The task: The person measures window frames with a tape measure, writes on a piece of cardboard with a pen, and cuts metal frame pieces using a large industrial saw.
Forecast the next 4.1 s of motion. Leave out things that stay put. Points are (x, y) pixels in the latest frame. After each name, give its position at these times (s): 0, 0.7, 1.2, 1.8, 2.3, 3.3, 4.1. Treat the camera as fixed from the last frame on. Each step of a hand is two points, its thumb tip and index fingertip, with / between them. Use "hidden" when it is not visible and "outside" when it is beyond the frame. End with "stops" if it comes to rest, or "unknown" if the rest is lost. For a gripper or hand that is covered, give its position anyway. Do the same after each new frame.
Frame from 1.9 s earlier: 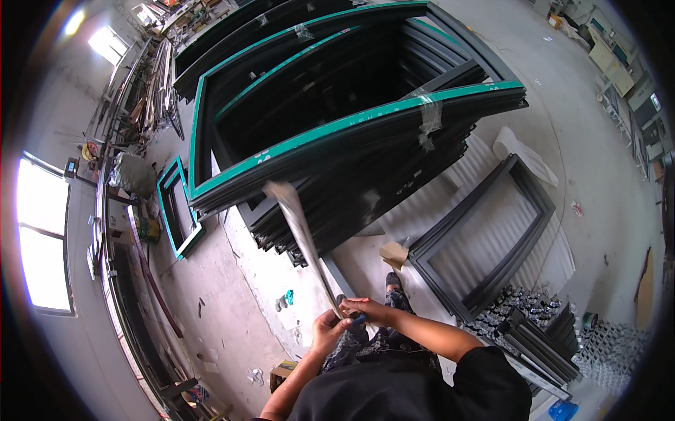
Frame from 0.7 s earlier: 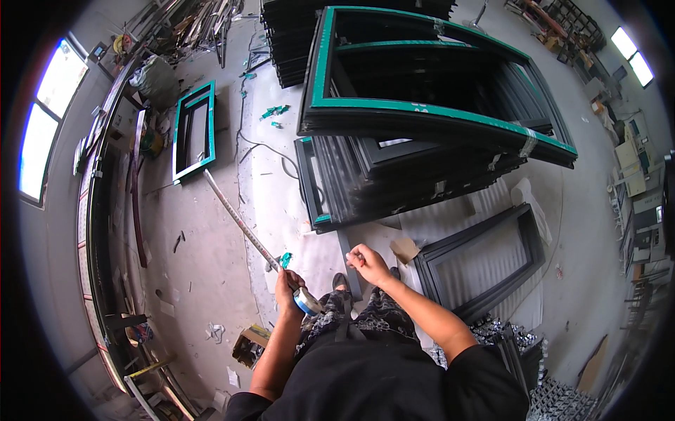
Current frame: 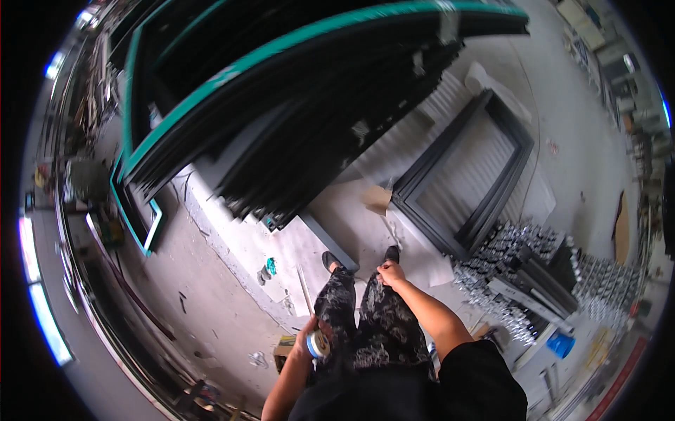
blue and white tape measure: (317, 344) (348, 347) (368, 347) (312, 342) (284, 407) (195, 410) (162, 386)
brown cardboard piece: (377, 199) (372, 197) (366, 256) (335, 313) (316, 406) (182, 406) (144, 372)
red and black pen: hidden (376, 186) (383, 228) (400, 345) outside (194, 406) (145, 363)
left hand: (310, 316)/(318, 326) (358, 361)/(365, 366) (367, 326)/(374, 332) (300, 308)/(315, 303) (270, 391)/(281, 378) (172, 395)/(176, 384) (140, 369)/(145, 358)
right hand: (377, 266)/(378, 270) (376, 184)/(377, 183) (385, 265)/(387, 261) (371, 338)/(369, 321) outside (191, 404)/(191, 403) (148, 367)/(146, 365)

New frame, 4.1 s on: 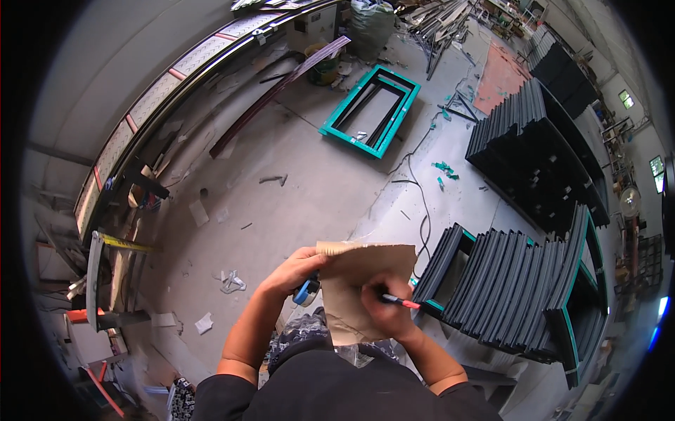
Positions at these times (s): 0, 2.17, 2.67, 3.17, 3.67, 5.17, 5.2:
blue and white tape measure: (306, 293) (475, 86) (489, 76) (481, 47) (473, 29) outside outside
brown cardboard piece: (362, 286) (482, 61) (496, 58) (484, 32) (471, 13) outside outside
red and black pen: (398, 301) (493, 78) (511, 72) (496, 44) (483, 28) outside outside
left hand: (331, 253)/(341, 253) (480, 84)/(485, 88) (490, 74)/(496, 76) (482, 45)/(485, 48) (469, 26)/(473, 26) outside outside
right hand: (367, 288)/(374, 288) (492, 85)/(491, 76) (505, 71)/(508, 68) (491, 42)/(493, 41) (492, 27)/(489, 27) outside outside

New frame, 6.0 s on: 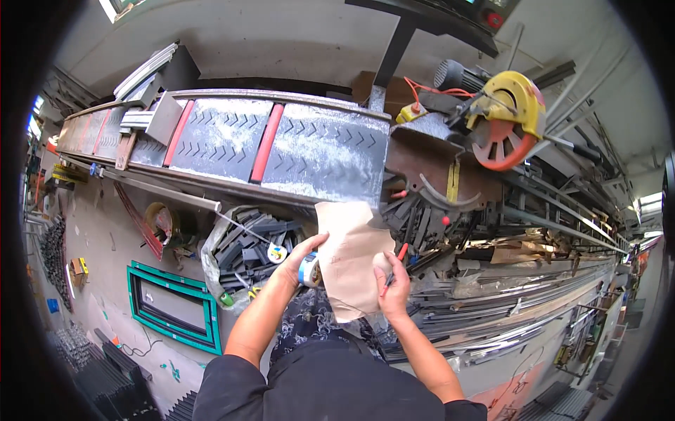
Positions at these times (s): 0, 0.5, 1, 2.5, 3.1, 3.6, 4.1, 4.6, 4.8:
blue and white tape measure: (309, 269) (297, 210) (298, 217) hidden hidden hidden hidden hidden hidden
brown cardboard piece: (353, 258) (337, 195) (334, 188) (355, 185) hidden hidden hidden hidden hidden
red and black pen: (398, 263) (375, 204) hidden hidden hidden hidden hidden hidden hidden
long dark grey frame profile: (343, 362) (343, 362) (343, 362) (343, 362) (371, 360) (369, 361) (366, 364) (376, 364) (391, 348)
dark grey frame profile: (370, 340) (370, 340) (370, 340) (370, 340) (370, 340) (382, 357) (375, 360) (386, 371) (402, 349)
left hand: (324, 236)/(339, 243) (312, 180)/(309, 190) (308, 184)/(304, 191) (322, 308)/(323, 300) (349, 354)/(348, 350) (355, 351)/(352, 348) (357, 349)/(355, 345) (350, 357)/(348, 348) (352, 361)/(346, 355)
right hand: (378, 270)/(388, 255) (361, 208)/(366, 199) (360, 197)/(369, 199) (344, 354)/(343, 353) (352, 358)/(353, 360) (361, 359)/(360, 363) (360, 362)/(357, 368) (362, 365)/(361, 368) (375, 356)/(373, 357)

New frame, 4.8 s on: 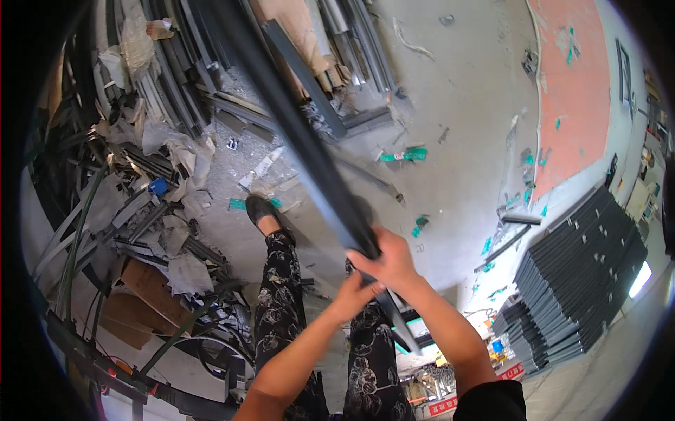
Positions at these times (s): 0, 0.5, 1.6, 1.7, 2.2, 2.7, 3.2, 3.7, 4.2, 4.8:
long dark grey frame profile: (322, 179) (274, 242) (244, 244) (255, 249) (251, 228) (389, 118) (438, 85) (398, 25) stops
dark grey frame profile: (308, 153) (279, 182) (248, 221) (259, 230) (251, 207) (386, 98) (439, 75) (399, 14) stops
shiny silver metal bar: (333, 16) (333, 16) (333, 16) (333, 16) (333, 16) (333, 16) (333, 16) outside (299, 70) (78, 283)
left hand: (382, 285)/(378, 269) (325, 252)/(325, 251) (302, 253)/(312, 258) (294, 254)/(312, 256) (307, 280)/(329, 262) (348, 262)/(357, 242) (340, 258)/(351, 251) (335, 247)/(348, 244) (322, 256)/(334, 252) (261, 333)/(276, 326)
right hand: (351, 255)/(362, 234) (353, 261)/(366, 251) (357, 335)/(372, 303) (380, 344)/(395, 315) (395, 338)/(401, 323) (406, 265)/(416, 272) (444, 156)/(453, 154) (337, 49)/(352, 45) (358, 251)/(364, 242) (324, 384)/(323, 374)

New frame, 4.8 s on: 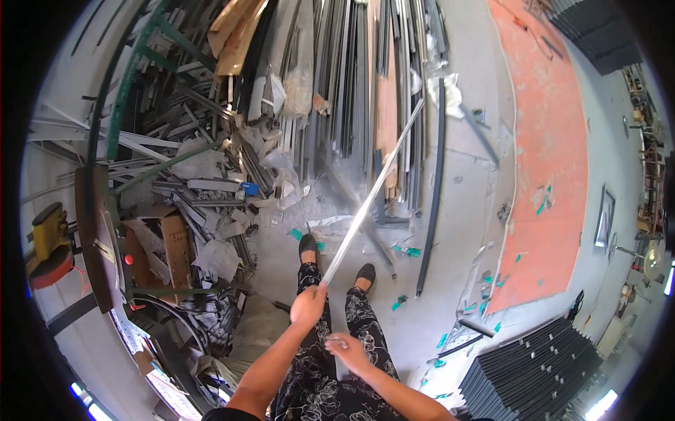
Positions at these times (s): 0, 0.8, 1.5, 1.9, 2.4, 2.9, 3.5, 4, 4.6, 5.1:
shiny silver metal bar: (372, 195) hidden hidden hidden (46, 194) (55, 180) (50, 176) hidden (98, 296) (88, 302)
long black metal profile: hidden (108, 50) (108, 50) (106, 55) (120, 32) hidden hidden hidden hidden hidden
left hand: (323, 285)/(320, 294) (193, 371)/(195, 375) (139, 339)/(148, 356) (150, 350)/(160, 367) (142, 349)/(151, 361) (137, 341)/(146, 354) (137, 341)/(144, 355) (138, 339)/(143, 351) (144, 368)/(141, 369) (176, 356)/(170, 363)
right hand: (329, 344)/(328, 340) (159, 265)/(168, 263) (103, 237)/(105, 238) (120, 153)/(128, 147) (119, 129)/(131, 123) (120, 89)/(124, 74) (94, 172)/(109, 161) (102, 256)/(108, 254) (111, 229)/(116, 231) (118, 242)/(122, 243)

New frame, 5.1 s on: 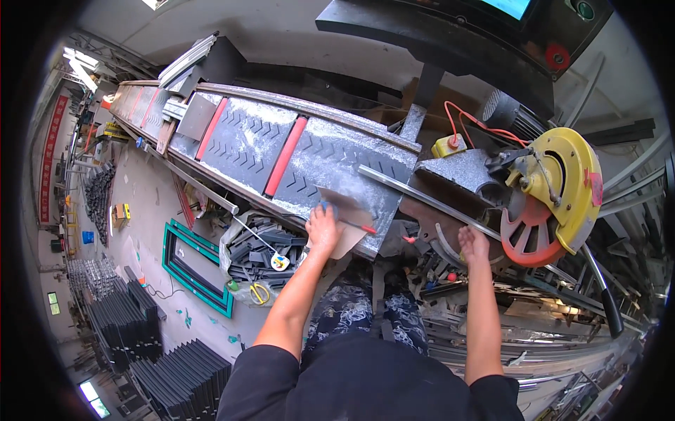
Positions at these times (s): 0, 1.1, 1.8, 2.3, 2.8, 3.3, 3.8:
shiny silver metal bar: (464, 219) (479, 224) stops
left hand: (339, 227)/(329, 205) (325, 229)/(318, 207) (319, 213)/(313, 205) (317, 206)/(317, 204) (319, 208)/(317, 207) stops
right hand: (472, 228)/(469, 228) (401, 267)/(398, 267) (443, 171)/(445, 159) (509, 44)/(522, 20) (480, 21)/outside (470, 18)/outside (464, 25)/outside

